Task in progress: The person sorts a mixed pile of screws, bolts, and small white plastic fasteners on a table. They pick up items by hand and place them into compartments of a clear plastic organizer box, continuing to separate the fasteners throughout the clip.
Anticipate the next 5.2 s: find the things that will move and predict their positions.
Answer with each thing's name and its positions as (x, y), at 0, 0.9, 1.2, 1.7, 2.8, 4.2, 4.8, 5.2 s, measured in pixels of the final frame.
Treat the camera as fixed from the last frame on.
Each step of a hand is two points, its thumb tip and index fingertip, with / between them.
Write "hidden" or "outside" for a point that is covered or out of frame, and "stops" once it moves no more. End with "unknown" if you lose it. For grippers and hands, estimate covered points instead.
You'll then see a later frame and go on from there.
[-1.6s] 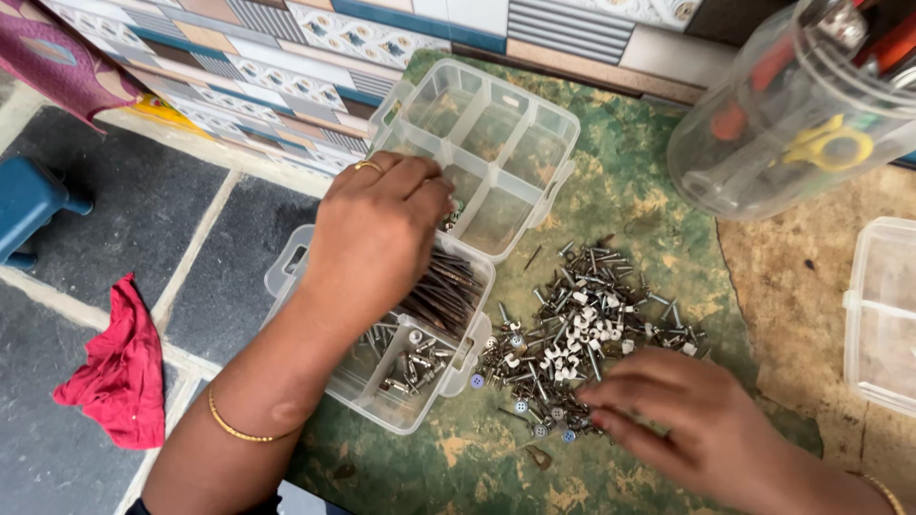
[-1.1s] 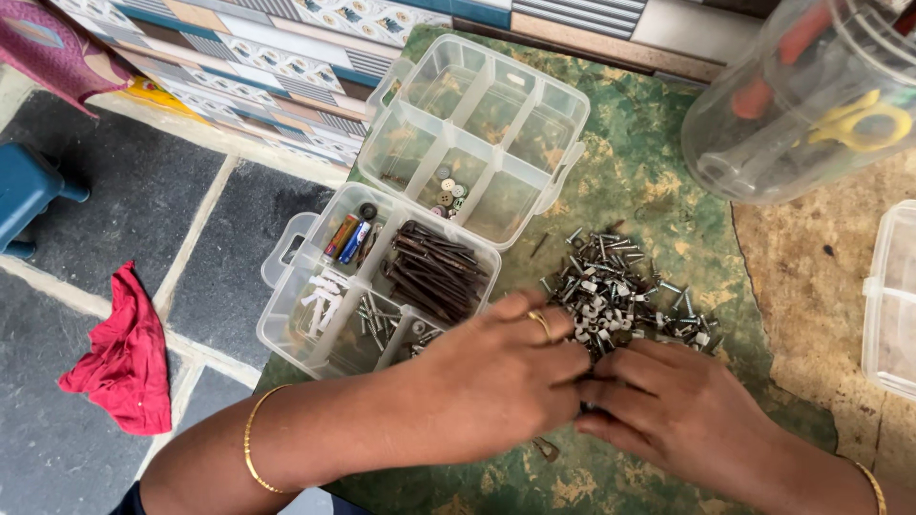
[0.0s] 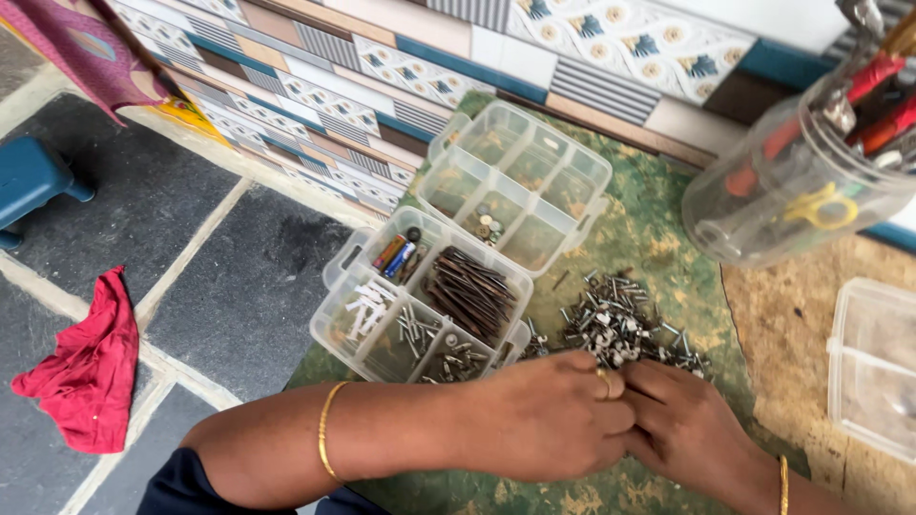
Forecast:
left hand: (587, 455)/(583, 446) (555, 346)/(553, 340) (560, 426)/(555, 417) (548, 425)/(546, 416) (556, 427)/(550, 417) (572, 441)/(564, 425) (567, 450)/(560, 439) (584, 438)/(584, 425)
right hand: (616, 430)/(617, 403) (605, 420)/(604, 402) (606, 427)/(605, 405) (609, 418)/(609, 397) (628, 415)/(632, 397) (637, 432)/(628, 408) (642, 438)/(634, 417) (648, 443)/(643, 422)

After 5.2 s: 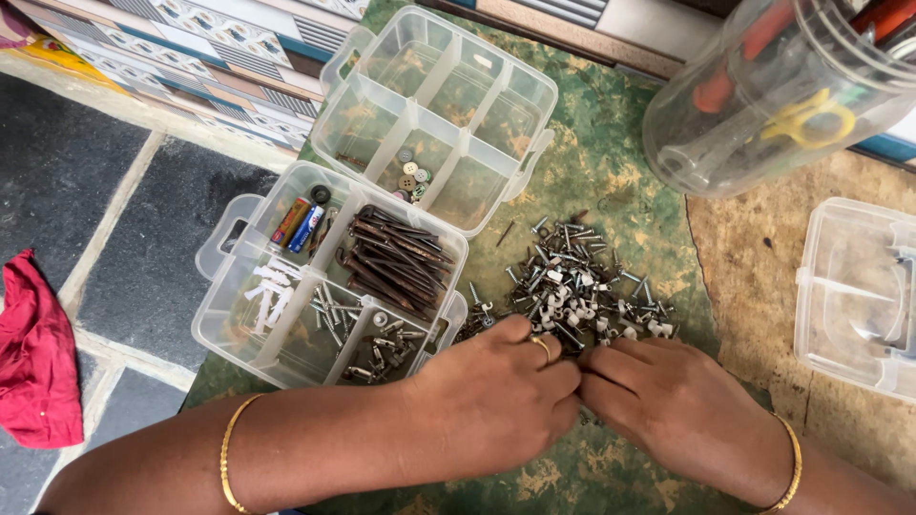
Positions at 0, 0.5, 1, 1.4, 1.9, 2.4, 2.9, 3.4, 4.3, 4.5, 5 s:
left hand: (539, 427)/(538, 412) (560, 396)/(597, 371) (561, 406)/(587, 386) (560, 402)/(606, 380) (449, 244)/(453, 246) (373, 172)/(409, 143) (488, 410)/(495, 403) (466, 417)/(460, 408) (490, 399)/(480, 394) (487, 401)/(479, 396) (482, 398)/(476, 392)
right hand: (609, 416)/(603, 395) (624, 386)/(625, 369) (616, 385)/(615, 370) (615, 391)/(609, 374) (623, 381)/(610, 350) (622, 387)/(608, 352) (553, 428)/(547, 412) (552, 422)/(551, 403) (559, 454)/(539, 429) (563, 457)/(541, 430) (571, 461)/(558, 439)

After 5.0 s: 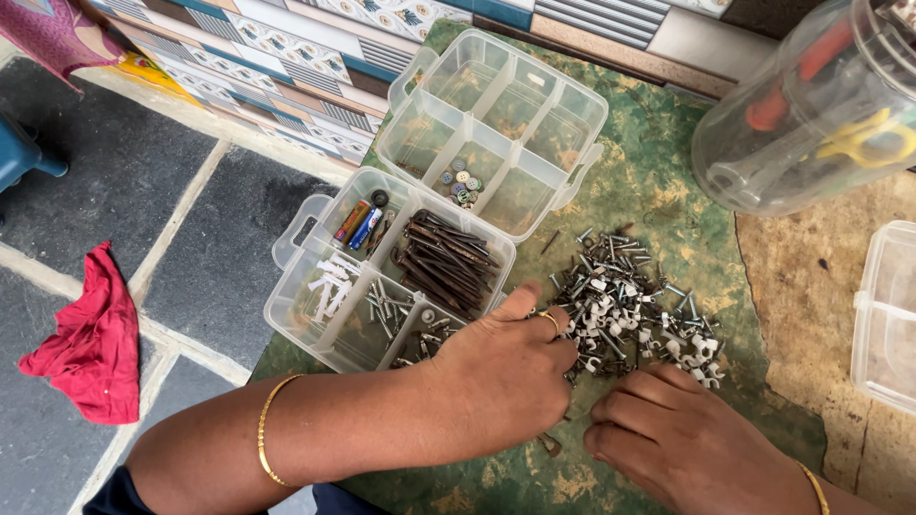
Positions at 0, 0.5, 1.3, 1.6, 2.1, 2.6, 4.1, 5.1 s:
pile of screws and white cable clips: (623, 308) (623, 308) (623, 308) (623, 308) (623, 308) (623, 308) (587, 348) (621, 317)
left hand: (524, 402)/(518, 396) (526, 407)/(520, 398) (627, 439)/(612, 406) (624, 453)/(623, 416) (628, 444)/(630, 421) (483, 161)/(464, 165) (494, 334)/(510, 339) (494, 336)/(502, 339)
right hand: (612, 472)/(599, 448) (612, 471)/(603, 447) (643, 418)/(658, 399) (646, 433)/(659, 411) (655, 443)/(672, 422) (628, 434)/(653, 409) (644, 420)/(629, 400) (616, 398)/(608, 374)

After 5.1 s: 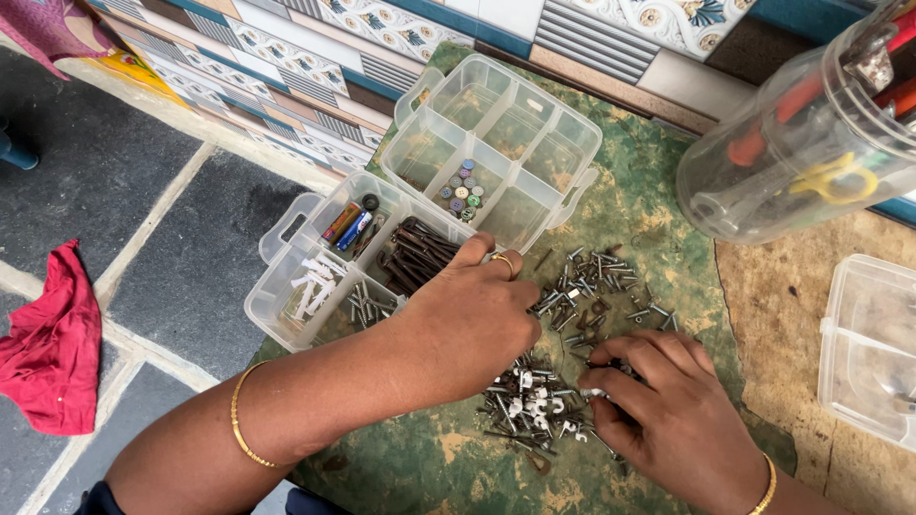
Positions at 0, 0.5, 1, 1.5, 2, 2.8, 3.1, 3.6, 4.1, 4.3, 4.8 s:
left hand: (484, 342)/(492, 345) (555, 410)/(550, 403) (565, 397)/(546, 394) (476, 219)/(461, 218) (503, 362)/(498, 348) (505, 356)/(509, 341) (470, 215)/(478, 212) (487, 351)/(506, 351) (496, 370)/(487, 344) (498, 356)/(510, 357) (487, 348)/(478, 328)
right hand: (598, 407)/(591, 383) (609, 406)/(613, 397) (599, 403)/(603, 380) (540, 466)/(522, 391) (566, 434)/(563, 394) stops

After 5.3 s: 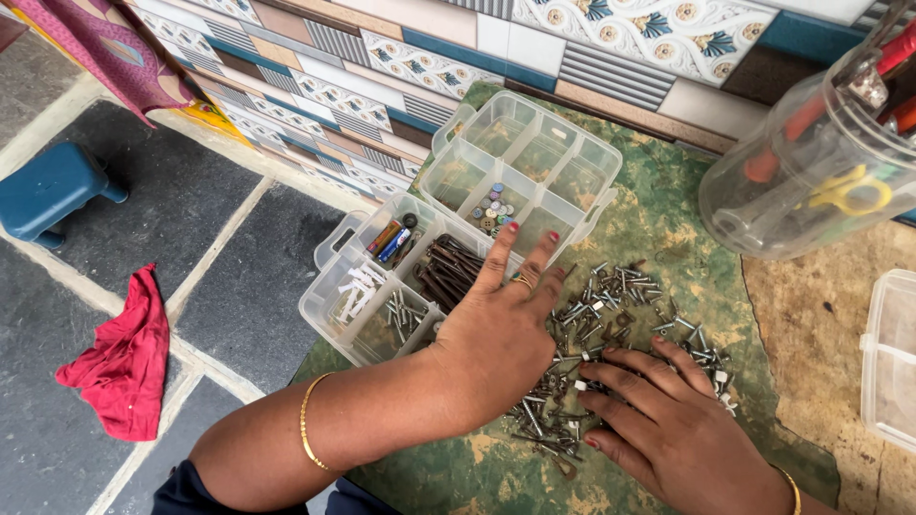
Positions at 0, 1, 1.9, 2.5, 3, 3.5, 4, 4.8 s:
left hand: (516, 356)/(504, 336) (512, 250)/(510, 204) (499, 378)/(502, 355) (499, 371)/(496, 345) (508, 372)/(503, 338) (492, 218)/(502, 203) (486, 205)/(488, 192) (519, 288)/(547, 235)

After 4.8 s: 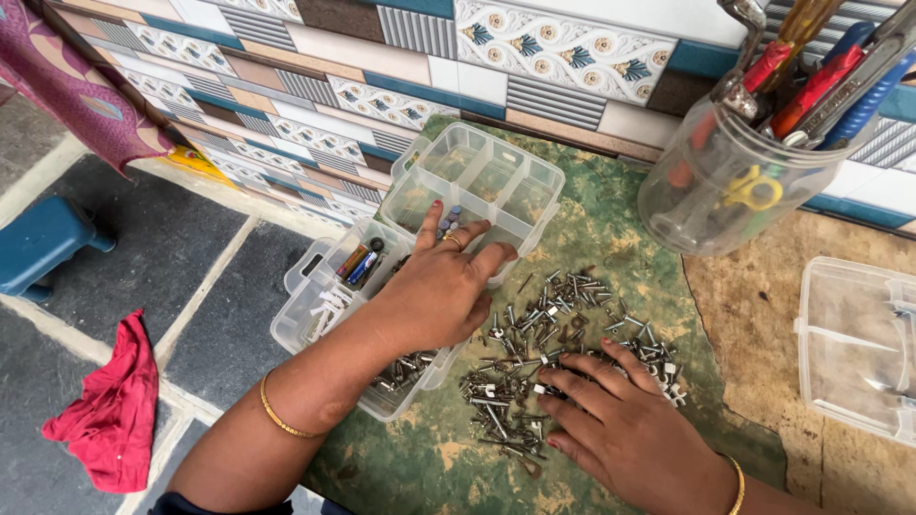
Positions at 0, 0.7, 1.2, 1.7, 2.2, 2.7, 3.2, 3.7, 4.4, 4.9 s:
pile of screws and white cable clips: (555, 352) (555, 352) (562, 371) (555, 364) (565, 349) stops
left hand: (484, 299)/(506, 248) (440, 222)/(455, 193) (464, 241)/(471, 222) (477, 247)/(481, 237) (478, 256)/(490, 234) (554, 438)/(554, 416) (538, 433)/(542, 412) (532, 443)/(546, 404) (548, 386)/(563, 365) (546, 384)/(594, 355)
right hand: (555, 444)/(545, 410) (555, 444)/(542, 405) (629, 376)/(609, 352) (593, 427)/(581, 384) (641, 371)/(622, 349) (602, 396)/(593, 360) (602, 403)/(596, 371) (606, 393)/(608, 373) (590, 401)/(592, 382) (606, 385)/(610, 360)

